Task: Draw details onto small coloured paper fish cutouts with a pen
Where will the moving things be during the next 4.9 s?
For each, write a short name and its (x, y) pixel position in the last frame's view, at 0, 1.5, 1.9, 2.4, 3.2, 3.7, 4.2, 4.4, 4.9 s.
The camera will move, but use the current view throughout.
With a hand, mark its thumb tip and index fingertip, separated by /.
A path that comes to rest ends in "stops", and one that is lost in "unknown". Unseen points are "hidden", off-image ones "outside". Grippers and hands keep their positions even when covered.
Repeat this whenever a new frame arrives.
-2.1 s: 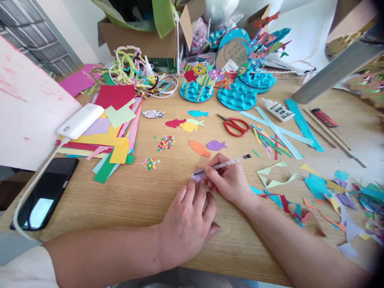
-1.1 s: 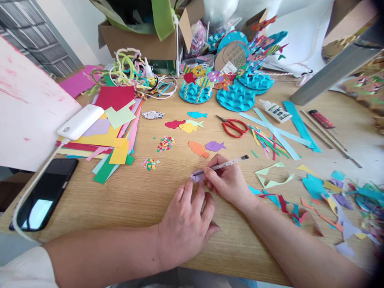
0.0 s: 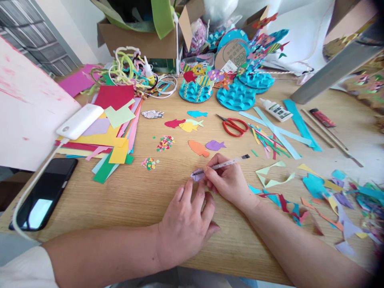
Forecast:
pen with clear white barrel and black tip: (221, 165) (221, 165) (222, 164) (229, 164) (242, 170) (238, 168) (244, 166) (235, 165) (213, 172)
left hand: (217, 225)/(210, 194) (218, 225)/(210, 194) (218, 225)/(210, 195) (218, 226)/(209, 195) (218, 222)/(210, 193) (224, 213)/(213, 189) (224, 191)/(213, 182) (208, 174)/(203, 174) (188, 179)/(188, 172)
right hand: (202, 169)/(209, 171) (203, 169)/(207, 171) (203, 168)/(208, 170) (217, 160)/(221, 166) (230, 155)/(218, 153) (230, 155)/(219, 153) (235, 151)/(225, 151) (225, 151)/(219, 150) (207, 179)/(203, 166)

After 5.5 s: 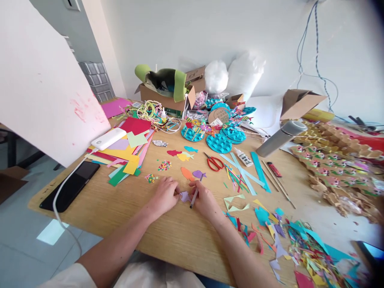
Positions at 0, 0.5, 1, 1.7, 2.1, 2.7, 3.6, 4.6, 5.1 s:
pen with clear white barrel and black tip: (195, 194) (215, 183) (203, 187) (199, 192) (205, 191) (205, 179) (205, 184) stops
light purple paper fish: (185, 196) (187, 171) (189, 165) stops
orange paper fish: (187, 174) (187, 174) (189, 175) (188, 183) (191, 190) stops
left hand: (179, 195)/(179, 194) (184, 171)/(182, 167) (177, 174)/(187, 172) (186, 196)/(185, 194) (193, 209)/(187, 204) (193, 215)/(188, 202) (195, 222)/(189, 199) (192, 220)/(186, 213) (192, 219)/(186, 211)
right hand: (192, 197)/(189, 188) (205, 180)/(209, 176) (200, 185)/(196, 178) (197, 190)/(189, 186) (200, 185)/(197, 181) (195, 177)/(192, 183) (194, 182)/(195, 184) (192, 184)/(194, 186) (191, 184)/(193, 186)

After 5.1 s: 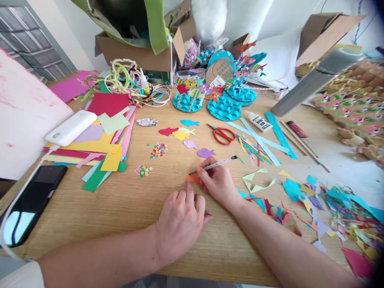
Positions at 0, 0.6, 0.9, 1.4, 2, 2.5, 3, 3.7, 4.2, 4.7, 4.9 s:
left hand: (205, 213)/(196, 205) (202, 207)/(192, 200) (201, 208)/(192, 202) (202, 208)/(191, 202) (202, 204)/(191, 199) stops

